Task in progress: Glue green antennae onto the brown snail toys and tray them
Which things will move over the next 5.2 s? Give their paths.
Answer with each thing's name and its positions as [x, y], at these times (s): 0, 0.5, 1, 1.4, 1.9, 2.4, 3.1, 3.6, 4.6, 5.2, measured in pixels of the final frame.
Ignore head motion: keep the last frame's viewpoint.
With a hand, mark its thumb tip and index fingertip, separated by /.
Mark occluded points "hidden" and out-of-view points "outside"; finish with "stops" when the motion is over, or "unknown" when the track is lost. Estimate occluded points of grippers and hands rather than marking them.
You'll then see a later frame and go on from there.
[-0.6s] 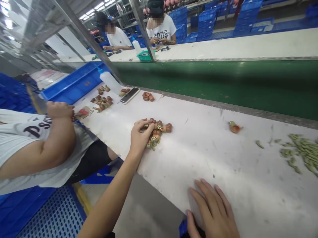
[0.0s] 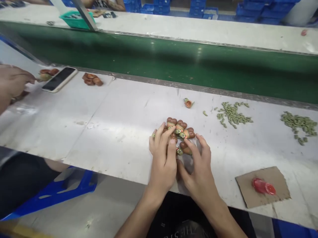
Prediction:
brown snail toy: [185, 148] [194, 156] [216, 177] [225, 186] [250, 191] [266, 209] [262, 206] [268, 216] [283, 212] [269, 198]
green antenna piece: hidden hidden hidden hidden hidden [306, 218] [294, 192] [288, 189] [295, 205] [270, 185]
left hand: [169, 141]/[175, 129] [184, 163]/[193, 149] [221, 176]/[228, 162] [240, 171]/[225, 180] [272, 187]/[258, 187] [286, 211]/[293, 222] [277, 218]/[271, 204] [282, 223]/[277, 210] [293, 216]/[295, 208] [266, 193]/[269, 192]
right hand: [181, 159]/[183, 141] [201, 164]/[194, 158] [263, 158]/[253, 148] [236, 126]/[231, 128] [301, 189]/[300, 188] [297, 222]/[306, 214] [295, 192]/[293, 194] [292, 190]/[284, 193] [294, 204]/[297, 204] outside/[317, 163]

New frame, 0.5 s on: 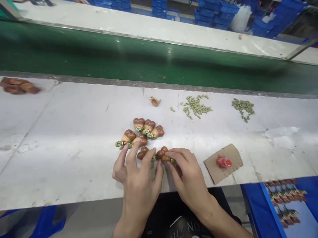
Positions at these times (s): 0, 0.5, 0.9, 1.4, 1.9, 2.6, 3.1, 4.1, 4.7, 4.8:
brown snail toy: [164, 155] [180, 170] [188, 176] [209, 173] [225, 184] [223, 183] [228, 189] [237, 182] [227, 174] [222, 173]
green antenna piece: hidden hidden hidden hidden [249, 181] [243, 162] [240, 161] [244, 173] [227, 162] [223, 161]
left hand: [157, 164]/[161, 148] [186, 168]/[188, 153] [198, 158]/[191, 170] [224, 165]/[217, 167] [239, 180]/[243, 188] [234, 188]/[229, 178] [237, 191]/[233, 182] [243, 182]/[244, 176] [224, 170]/[227, 169] [220, 166]/[222, 168]
right hand: [172, 161]/[164, 157] [216, 142]/[208, 135] [201, 118]/[198, 121] [241, 160]/[241, 159] [244, 186]/[248, 178] [244, 162]/[242, 164] [242, 161]/[237, 166] [243, 172]/[245, 171] [258, 142]/[254, 135] [257, 128]/[252, 123]

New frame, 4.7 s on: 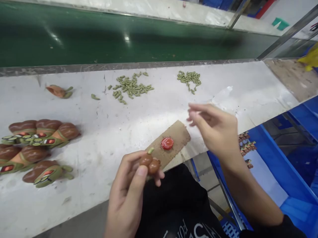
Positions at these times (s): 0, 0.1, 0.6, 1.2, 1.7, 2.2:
brown snail toy: [149, 165] [143, 167] [136, 172] [137, 174] [145, 176] [143, 174]
green antenna piece: [151, 151] [146, 151] [142, 149] [144, 152] [147, 156] [149, 154]
green antenna piece: hidden hidden [189, 97] [162, 169] [172, 143] [171, 146]
left hand: [144, 162]/[151, 158] [138, 159]/[147, 159] [152, 165]/[150, 159] [162, 165]/[155, 163] [158, 173]/[155, 167] [154, 168]/[157, 168]
right hand: [187, 115]/[184, 108] [195, 99]/[192, 96] [191, 99]/[189, 101] [162, 168]/[157, 170] [175, 143]/[171, 148] [174, 145]/[170, 150]

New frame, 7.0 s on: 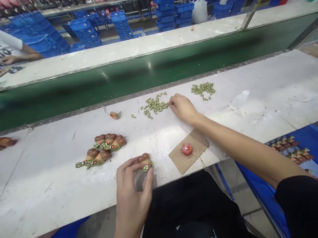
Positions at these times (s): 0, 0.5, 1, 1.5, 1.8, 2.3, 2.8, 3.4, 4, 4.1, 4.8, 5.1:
brown snail toy: [145, 161] [151, 164] [157, 164] [166, 168] [176, 174] [179, 177] [181, 173] [184, 173] [170, 171] [163, 170] [160, 168] [165, 170]
green antenna piece: hidden hidden [174, 101] [182, 122] [191, 147] [189, 148] [189, 158] [188, 161] [173, 156] [166, 156] [160, 154] [166, 154]
left hand: [147, 168]/[145, 167] [155, 160]/[152, 156] [156, 161]/[159, 157] [164, 166]/[170, 165] [177, 170]/[183, 167] [182, 172]/[186, 169] [186, 169]/[186, 164] [190, 170]/[190, 166] [172, 167]/[174, 163] [164, 164]/[167, 162] [173, 167]/[163, 162] [179, 165]/[171, 163]
right hand: [173, 105]/[168, 108] [172, 105]/[170, 108] [175, 102]/[173, 104] [174, 144]/[182, 142] [188, 149]/[190, 150] [191, 148]/[189, 151] [189, 155]/[189, 157] [188, 160]/[189, 159] [197, 131]/[196, 126] [208, 108]/[205, 103] [189, 149]/[185, 153] [181, 170]/[179, 174]

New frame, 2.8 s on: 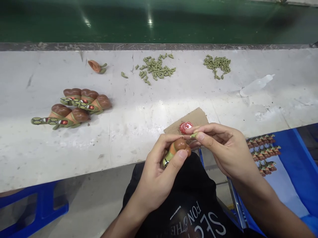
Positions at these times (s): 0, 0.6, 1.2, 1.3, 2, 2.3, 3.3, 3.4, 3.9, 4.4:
brown snail toy: [176, 151] [179, 151] [164, 146] [155, 144] [151, 142] [157, 145] [167, 147] [168, 146] [169, 146] [174, 148]
green antenna piece: [194, 136] [190, 139] [173, 131] [164, 129] [156, 125] [164, 128] [170, 132] [168, 132] [170, 132] [173, 136]
green antenna piece: hidden hidden hidden hidden hidden [180, 147] [196, 124] [193, 123] [188, 124] [194, 135]
left hand: [186, 146]/[188, 142] [189, 149]/[191, 145] [170, 142]/[171, 138] [161, 138]/[163, 137] [171, 143]/[158, 136] [178, 142]/[167, 138] [176, 149]/[177, 141] [174, 147]/[176, 144] [176, 145]/[176, 144] [184, 150]/[180, 142]
right hand: [193, 132]/[193, 134] [189, 138]/[192, 137] [207, 108]/[206, 102] [222, 86]/[219, 80] [194, 126]/[189, 129] [180, 148]/[178, 151] [197, 125]/[194, 128] [196, 123]/[193, 127] [192, 125]/[192, 132] [193, 133]/[194, 134]

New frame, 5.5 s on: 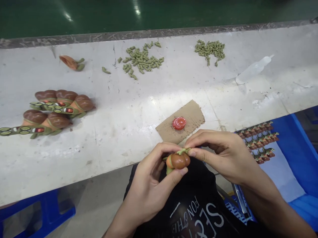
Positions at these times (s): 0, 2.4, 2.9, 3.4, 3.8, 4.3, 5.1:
brown snail toy: [177, 161] [273, 147] hidden hidden hidden hidden hidden
brown snail toy: [81, 105] [81, 105] [81, 105] [108, 119] [122, 138] [134, 148] [163, 147]
green antenna piece: hidden hidden hidden hidden hidden [162, 111] [182, 124]
left hand: [187, 164]/[185, 156] [205, 169]/[198, 159] [132, 158]/[139, 156] [109, 123]/[109, 121] [129, 138]/[127, 128] [146, 141]/[151, 134] [168, 145]/[171, 135]
right hand: [184, 151]/[183, 153] [270, 143]/[274, 142] unknown

